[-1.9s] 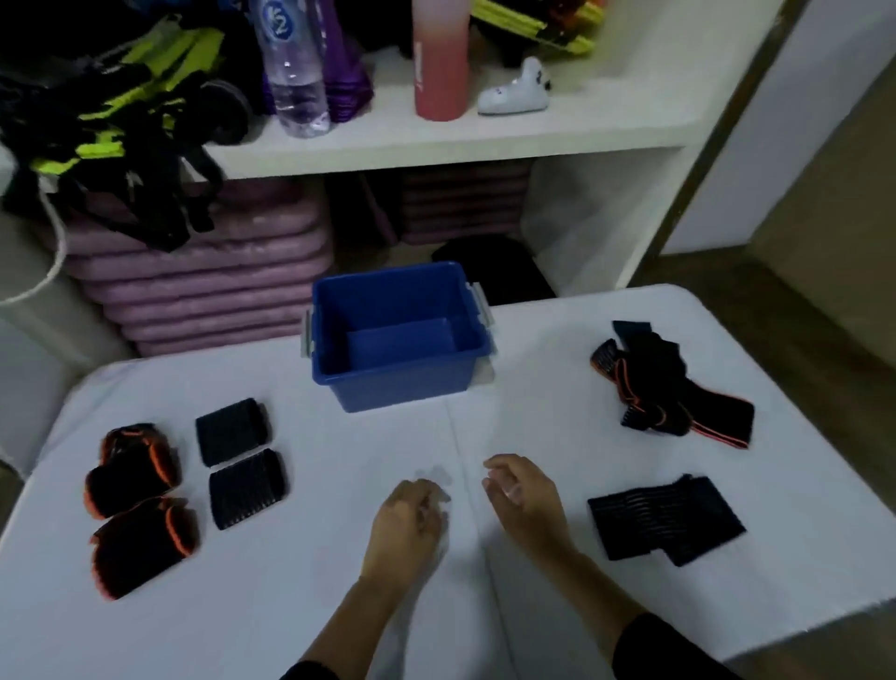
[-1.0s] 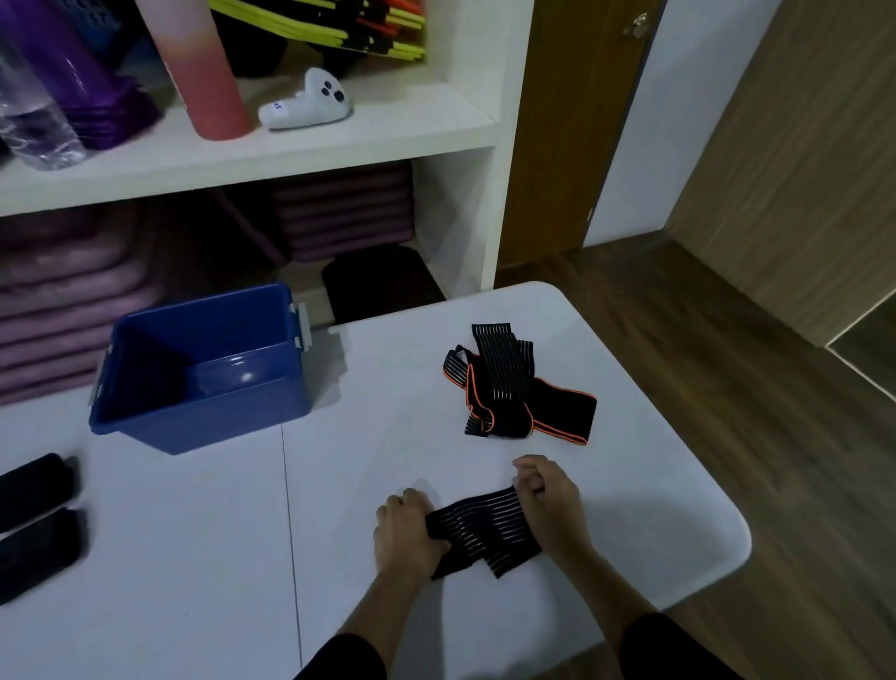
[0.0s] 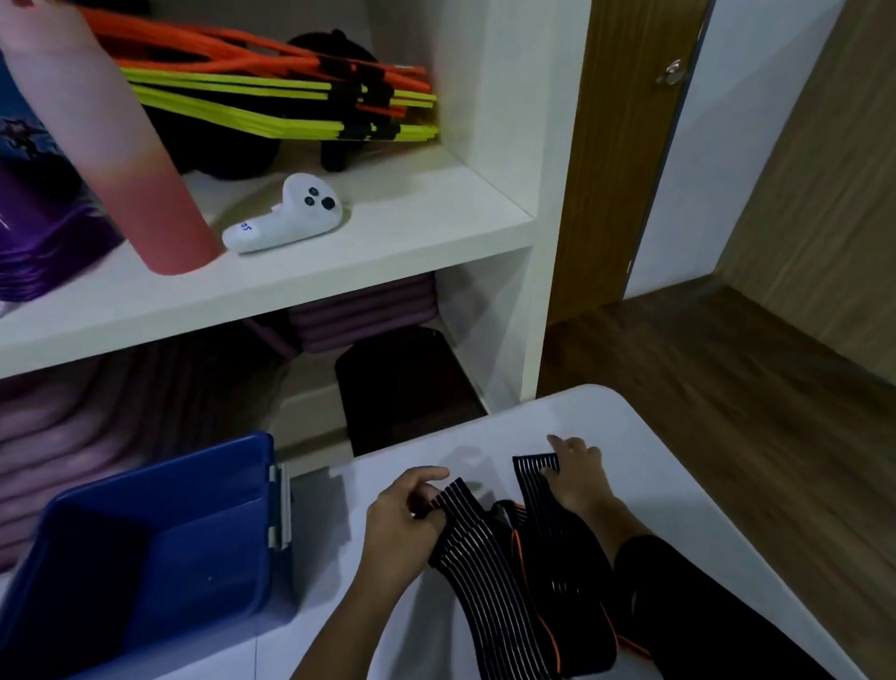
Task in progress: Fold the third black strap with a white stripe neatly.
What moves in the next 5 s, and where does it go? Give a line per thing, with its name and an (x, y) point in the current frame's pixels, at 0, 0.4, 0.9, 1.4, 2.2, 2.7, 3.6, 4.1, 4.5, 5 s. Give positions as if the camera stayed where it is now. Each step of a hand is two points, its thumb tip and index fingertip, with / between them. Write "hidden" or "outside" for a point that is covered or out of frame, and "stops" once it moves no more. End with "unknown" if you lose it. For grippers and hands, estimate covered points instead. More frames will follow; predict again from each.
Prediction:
black strap with white stripes: (487, 589) (476, 584) (508, 660) outside (389, 612) (276, 412) outside outside outside outside
left hand: (434, 514)/(452, 479) (438, 502)/(457, 476) (503, 471)/(501, 448) (502, 428)/(447, 367) (337, 341)/(344, 342) (252, 299)/(248, 300) outside outside outside outside
right hand: (545, 464)/(555, 435) (549, 460)/(548, 455) (552, 423)/(519, 427) (538, 459)/(497, 395) (391, 346)/(384, 303) (324, 289)/(319, 255) outside outside outside outside

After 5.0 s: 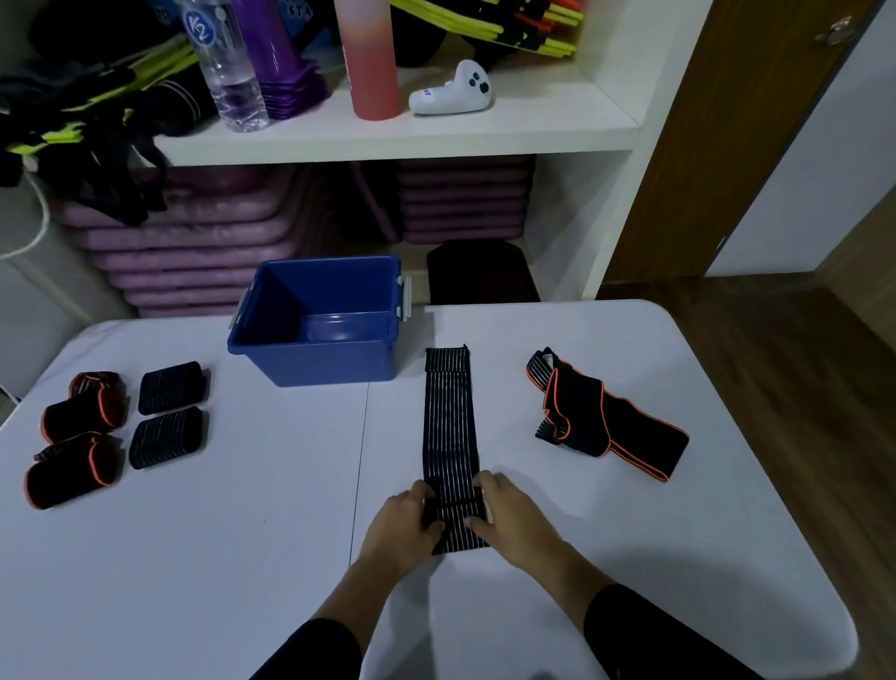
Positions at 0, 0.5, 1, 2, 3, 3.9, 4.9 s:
black strap with white stripes: (451, 451) (452, 448) (456, 451) (468, 462) (482, 459) (475, 471) (292, 466)
left hand: (439, 519)/(432, 496) (451, 544)/(451, 509) (446, 494)/(437, 475) (466, 503)/(457, 462) (464, 468)/(465, 441) (461, 489)/(461, 437) (245, 474)/(224, 452)
right hand: (467, 512)/(472, 486) (477, 536)/(468, 505) (478, 490)/(478, 464) (471, 500)/(476, 465) (490, 470)/(486, 447) (490, 494)/(494, 435) (272, 463)/(290, 439)

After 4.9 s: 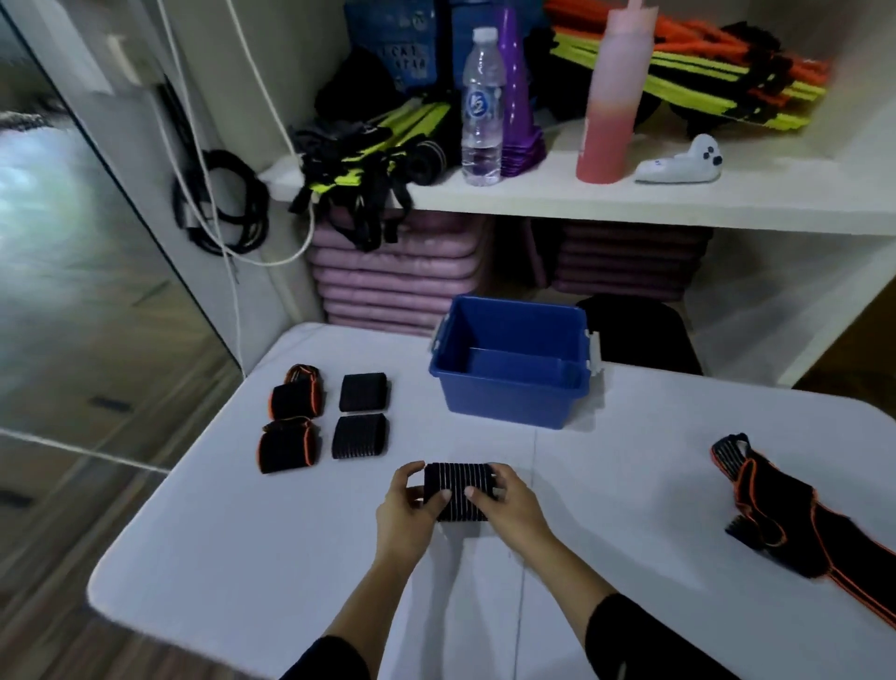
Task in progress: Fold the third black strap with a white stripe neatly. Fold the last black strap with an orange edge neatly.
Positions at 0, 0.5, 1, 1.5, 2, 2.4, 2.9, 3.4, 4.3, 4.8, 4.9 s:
black strap with white stripes: (458, 491) (363, 492) (368, 495) (340, 485) (340, 485) hidden hidden hidden hidden hidden hidden
black strap with orange edge: (798, 526) (798, 526) (798, 526) (798, 526) (798, 526) (798, 526) (777, 522) (693, 483) (757, 431) (787, 393) (777, 390)
left hand: (445, 493)/(428, 467) (327, 493)/(320, 468) (332, 498)/(317, 469) (360, 476)/(367, 460) (603, 523)/(616, 517) (747, 545)/(726, 514) (731, 520)/(727, 521) (659, 427)/(670, 406) (828, 365)/(880, 332) (892, 288)/outside (879, 279)/outside
right hand: (467, 488)/(478, 468) (359, 489)/(375, 463) (355, 488)/(371, 468) (410, 480)/(421, 465) (693, 553)/(696, 543) (834, 577)/(825, 568) (824, 529)/(812, 521) (742, 435)/(740, 417) outside outside outside

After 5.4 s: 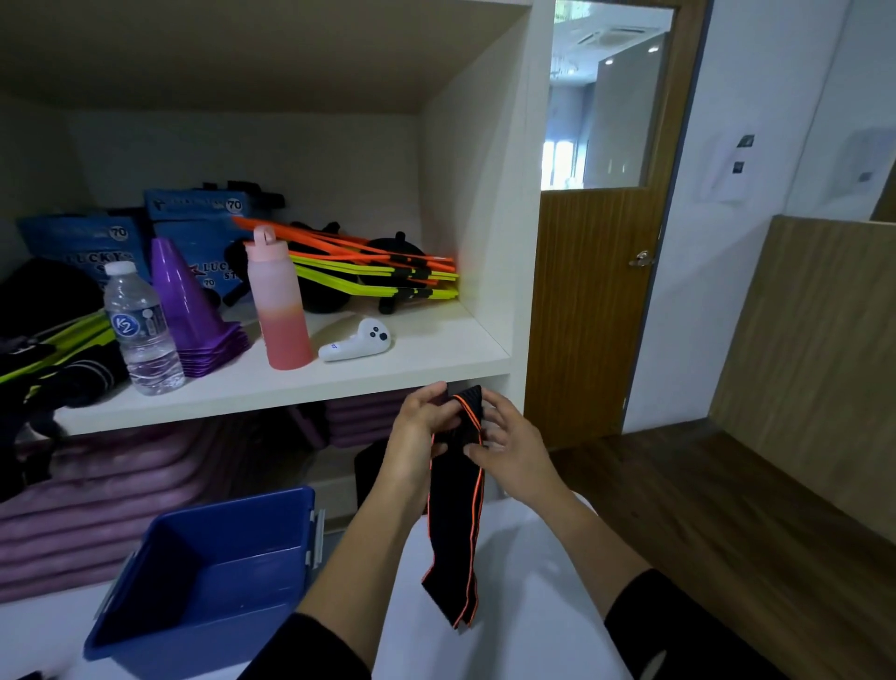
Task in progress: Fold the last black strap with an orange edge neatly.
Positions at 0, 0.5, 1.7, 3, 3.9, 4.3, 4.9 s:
black strap with orange edge: (455, 508) (480, 517) (443, 548) (441, 628) (439, 636) (437, 633) (438, 647)
left hand: (458, 405)/(454, 383) (447, 438)/(444, 453) (422, 481)/(420, 450) (417, 537)/(418, 524) (395, 675)/(397, 655) outside outside
right hand: (465, 447)/(470, 391) (474, 408)/(468, 384) (451, 480)/(439, 435) (461, 544)/(455, 518) (463, 679)/(474, 642) outside outside

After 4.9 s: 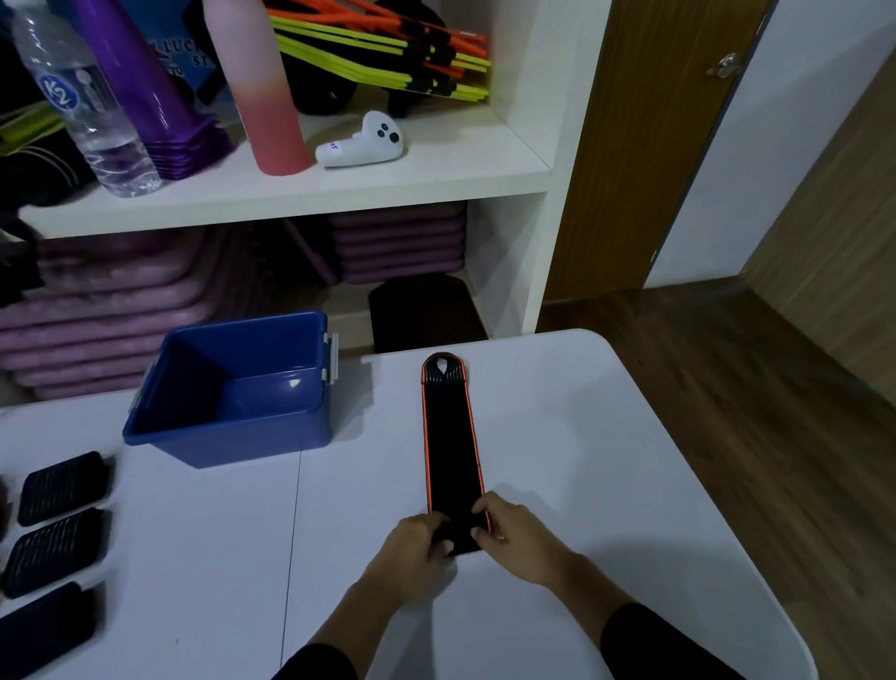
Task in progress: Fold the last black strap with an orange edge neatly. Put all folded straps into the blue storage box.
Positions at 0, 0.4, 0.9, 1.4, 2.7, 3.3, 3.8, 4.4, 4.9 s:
black strap with orange edge: (452, 453) (449, 459) (448, 459) (440, 467) (447, 472) (448, 477) (450, 483) (327, 391) (214, 364)
left hand: (445, 540)/(449, 536) (447, 529)/(447, 506) (450, 542)/(451, 535) (434, 511)/(434, 497) (440, 522)/(438, 488) (437, 483)/(422, 457) (429, 494)/(424, 473) (219, 424)/(228, 403) (142, 388)/(139, 356)
right hand: (474, 530)/(476, 515) (480, 522)/(473, 502) (479, 545)/(467, 514) (467, 506)/(462, 492) (469, 524)/(459, 488) (451, 490)/(464, 444) (456, 497)/(453, 467) (339, 399)/(342, 372) (227, 366)/(227, 344)

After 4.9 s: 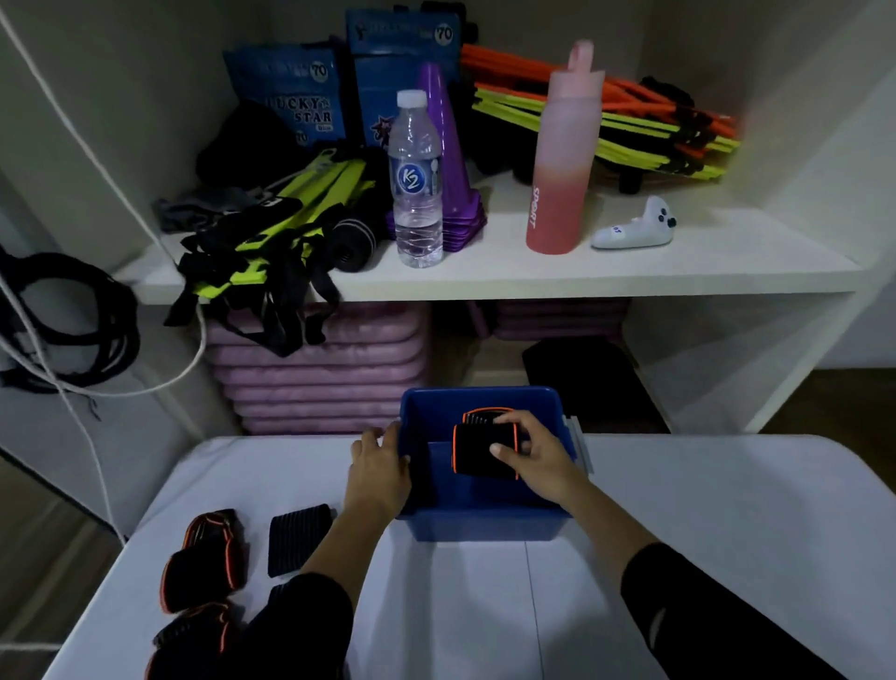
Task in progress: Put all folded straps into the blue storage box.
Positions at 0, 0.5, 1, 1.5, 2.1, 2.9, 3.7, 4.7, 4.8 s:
black strap with white stripes: (277, 594) (277, 594) (277, 594) (277, 594) outside outside (431, 485) (418, 492) (418, 492)
black strap with orange edge: (484, 444) (448, 512) (443, 542) (441, 546) stops
left hand: (402, 456)/(395, 420) (401, 492)/(398, 448) (402, 518)/(395, 470) (323, 577)/(338, 572) outside (300, 603)/(316, 584) (401, 479)/(401, 442) (344, 508)/(354, 492) (293, 552)/(304, 532)
right hand: (493, 448)/(493, 424) (454, 516)/(454, 495) (454, 565)/(446, 536) (401, 569)/(400, 572) outside/(335, 645) (386, 619)/(390, 584) (452, 481)/(464, 466) (425, 480)/(428, 463) (375, 522)/(364, 513)

